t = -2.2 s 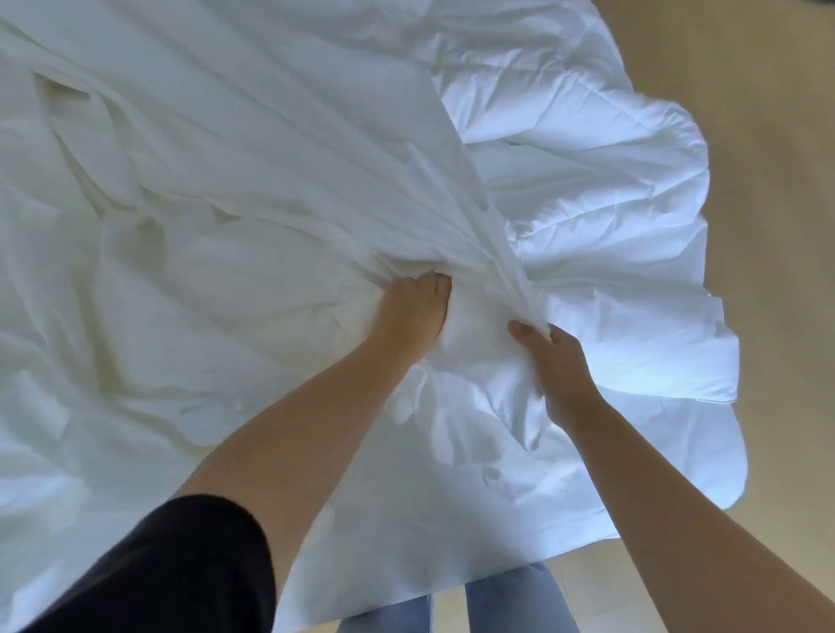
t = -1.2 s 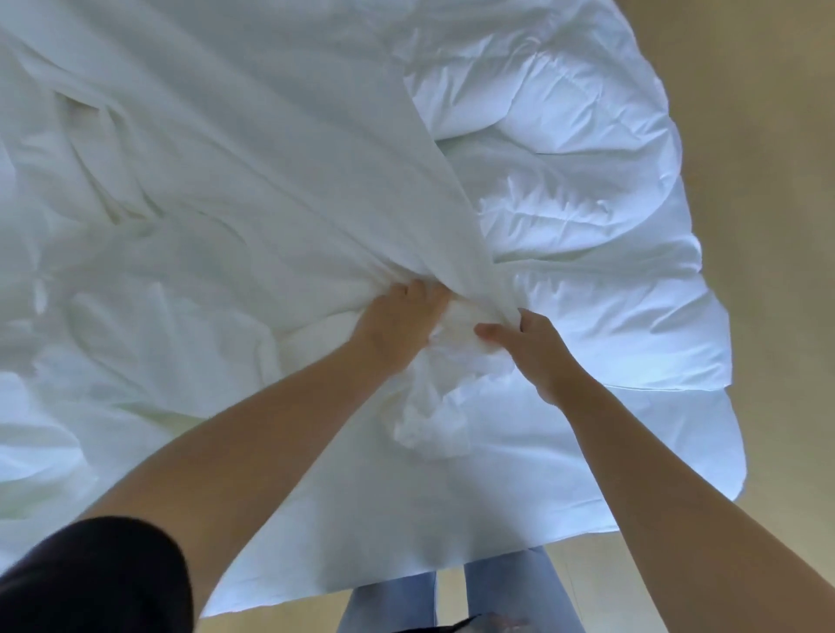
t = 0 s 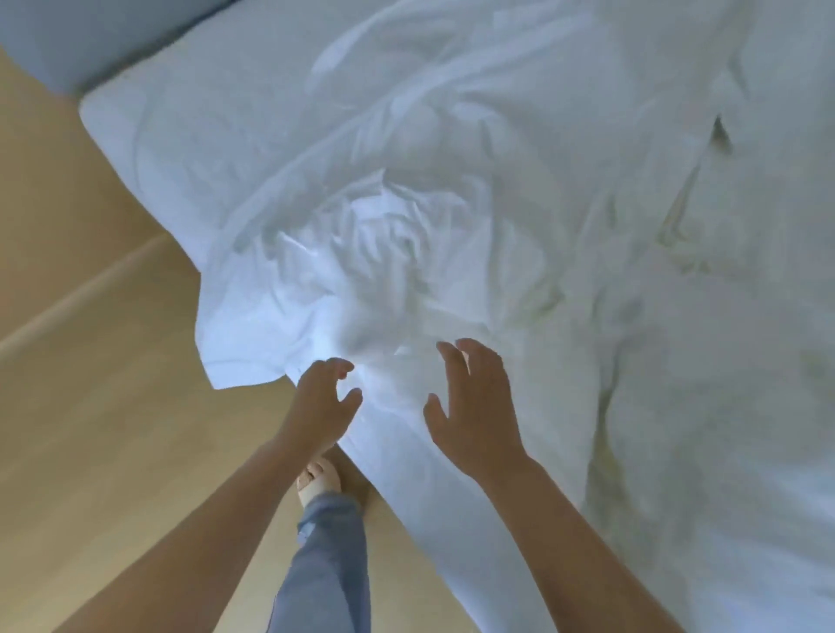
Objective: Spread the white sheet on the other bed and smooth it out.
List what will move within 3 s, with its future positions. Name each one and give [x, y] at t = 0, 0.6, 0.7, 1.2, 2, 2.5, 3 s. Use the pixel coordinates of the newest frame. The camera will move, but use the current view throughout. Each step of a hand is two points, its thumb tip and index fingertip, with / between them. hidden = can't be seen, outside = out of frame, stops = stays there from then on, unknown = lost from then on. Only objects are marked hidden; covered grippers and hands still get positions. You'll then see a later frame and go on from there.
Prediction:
white sheet: [535, 248] [345, 233] [339, 218] [240, 169] [261, 196] [242, 196] [271, 208]
left hand: [356, 389]/[352, 366] [243, 325]/[230, 364] [215, 318]/[250, 357] [152, 270]/[146, 274] [48, 320]/[95, 320] [120, 297]/[136, 312] [142, 331]/[168, 336]
right hand: [437, 399]/[447, 350] [271, 305]/[256, 259] [261, 279]/[268, 271] [133, 222]/[179, 244] [178, 260]/[178, 275] [182, 264]/[189, 285] [232, 312]/[240, 301]

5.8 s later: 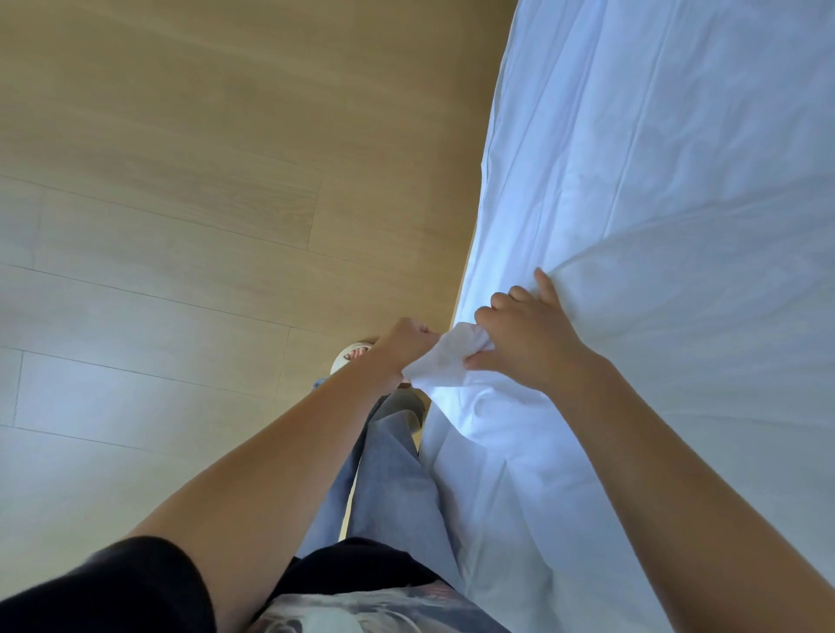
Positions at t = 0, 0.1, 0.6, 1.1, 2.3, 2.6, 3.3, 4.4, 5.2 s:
white sheet: [678, 378] [681, 378] [684, 385] [773, 367] outside outside outside outside outside
left hand: [431, 338]/[428, 347] [441, 324]/[435, 341] [474, 344]/[467, 340] [475, 275]/[462, 282] outside outside outside outside outside
right hand: [456, 350]/[479, 321] [458, 341]/[482, 323] [507, 350]/[494, 343] [575, 276]/[566, 253] outside outside outside outside outside

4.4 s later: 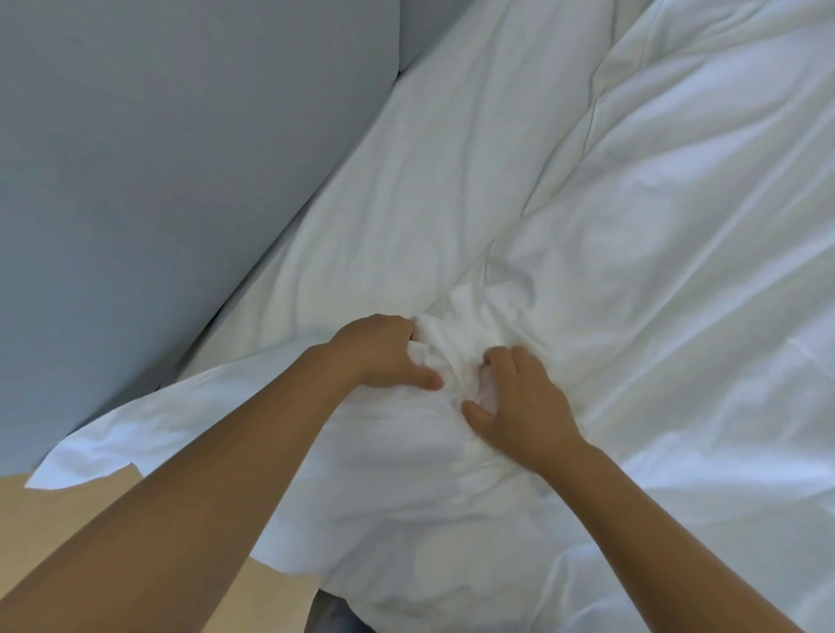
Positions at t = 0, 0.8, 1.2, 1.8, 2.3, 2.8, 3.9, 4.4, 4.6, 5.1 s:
white sheet: [600, 352] [524, 340] [563, 384] [652, 492] [744, 563] [834, 599] outside outside outside outside
left hand: [446, 382]/[419, 348] [322, 347]/[304, 337] [383, 387]/[367, 332] [638, 599]/[618, 617] outside outside outside outside outside outside
right hand: [461, 402]/[480, 365] [417, 341]/[415, 323] [447, 440]/[460, 392] [661, 622]/[686, 570] outside outside outside outside outside outside

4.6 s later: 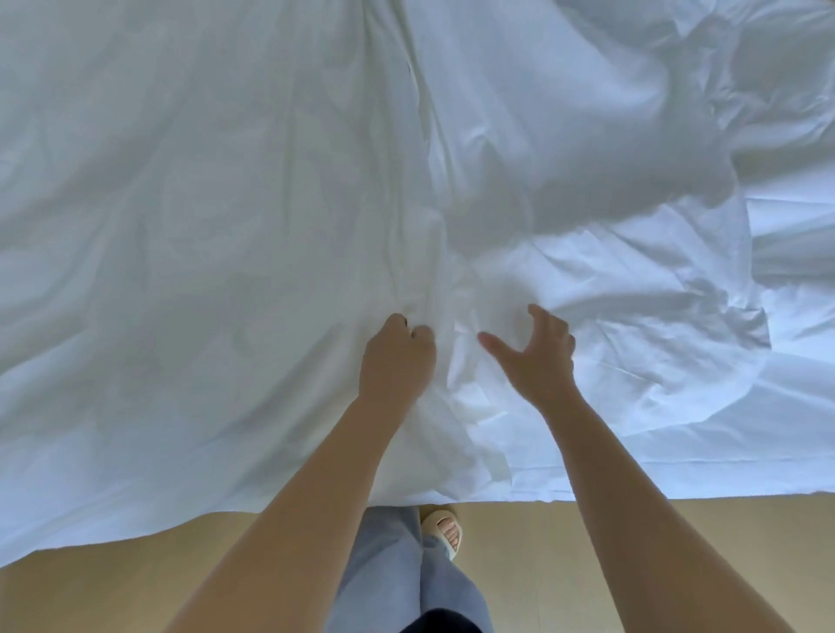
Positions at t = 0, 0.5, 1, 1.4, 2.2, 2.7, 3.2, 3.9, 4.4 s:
white sheet: [352, 248] [404, 215] [595, 206] [685, 180] [603, 194] outside [826, 178] [731, 189] [708, 201]
white quilted duvet: [789, 183] [789, 183] [789, 183] [789, 183] [789, 183] [789, 183] [789, 183] outside outside
left hand: [415, 327]/[415, 337] [575, 274]/[533, 230] [762, 251]/[765, 266] outside/[820, 247] [737, 264]/[761, 258] outside outside [727, 291]/[709, 267] [808, 289]/[822, 228]
right hand: [481, 335]/[525, 309] [823, 266]/[772, 274] outside [818, 280]/[803, 281] [750, 317]/[736, 311] outside outside outside outside/[827, 288]

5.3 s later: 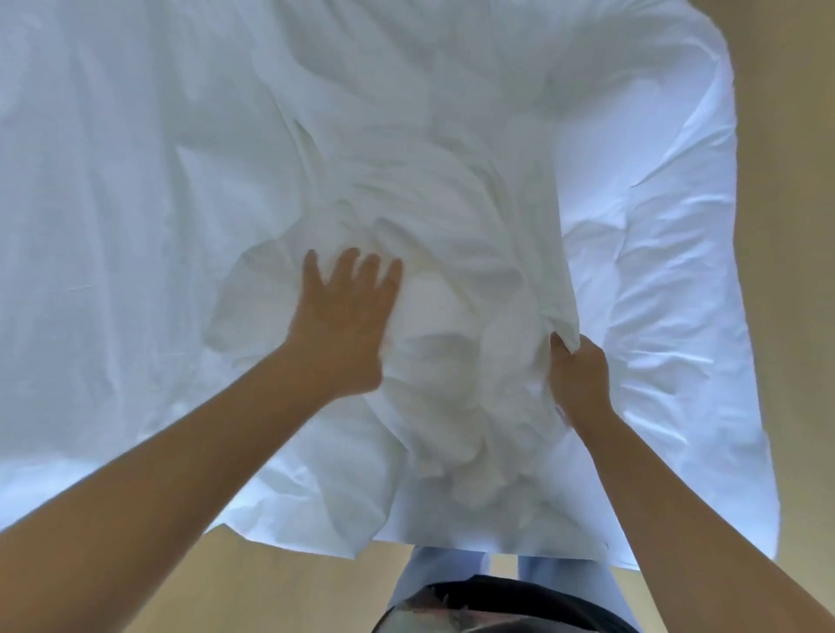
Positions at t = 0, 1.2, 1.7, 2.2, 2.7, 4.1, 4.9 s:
white sheet: [313, 248] [357, 258] [383, 243] [408, 288] [487, 267] [562, 269] [464, 265]
white quilted duvet: [646, 222] [619, 175] [616, 203] [609, 209] [666, 136] [802, 93] [709, 187]
left hand: [375, 343]/[391, 249] [548, 367]/[602, 323] [560, 394]/[555, 379] [570, 369]/[575, 353] [601, 258]/[595, 265] [671, 225]/[670, 231] [581, 334]/[578, 343]
right hand: [556, 332]/[549, 352] [584, 363]/[571, 376] [526, 441]/[521, 427] [545, 430]/[550, 418] [632, 290]/[635, 296] [676, 342]/[654, 327] [598, 412]/[584, 387]

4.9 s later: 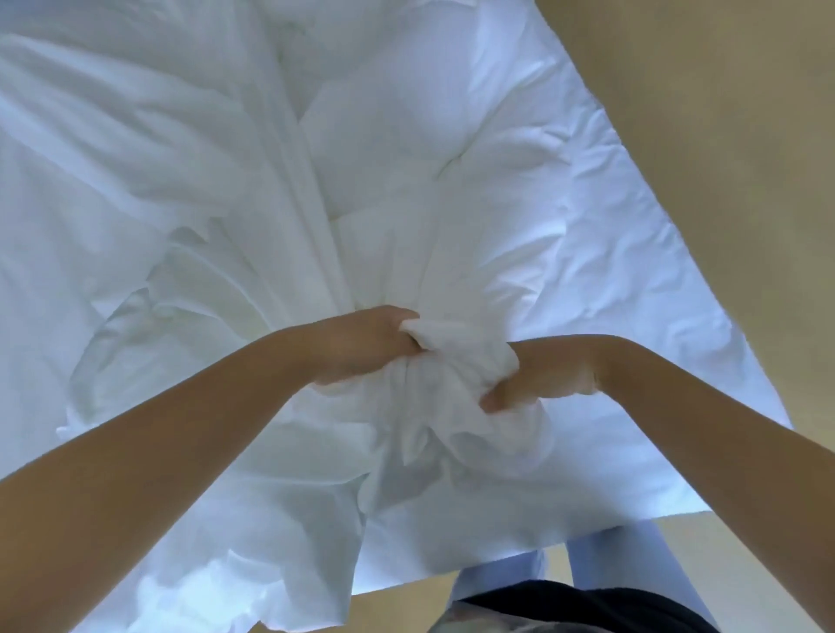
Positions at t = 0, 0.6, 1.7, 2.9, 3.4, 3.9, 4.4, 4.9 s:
white sheet: [274, 339] [302, 371] [387, 395] [372, 339] [392, 391] [382, 382] [367, 391] [376, 388]
white quilted duvet: [437, 170] [448, 219] [535, 236] stops
left hand: [434, 344]/[431, 356] [479, 358]/[480, 361] [497, 343]/[513, 348] [507, 432]/[511, 419] [495, 357]/[518, 358] [491, 347]/[493, 335] [503, 400]/[509, 381] [500, 388]/[473, 345]
right hand: [480, 416]/[459, 395] [496, 384]/[482, 375] [530, 392]/[510, 368] [537, 449]/[527, 424] [537, 370]/[534, 377] [505, 411]/[503, 387] [537, 362]/[533, 354] [536, 395]/[530, 376]

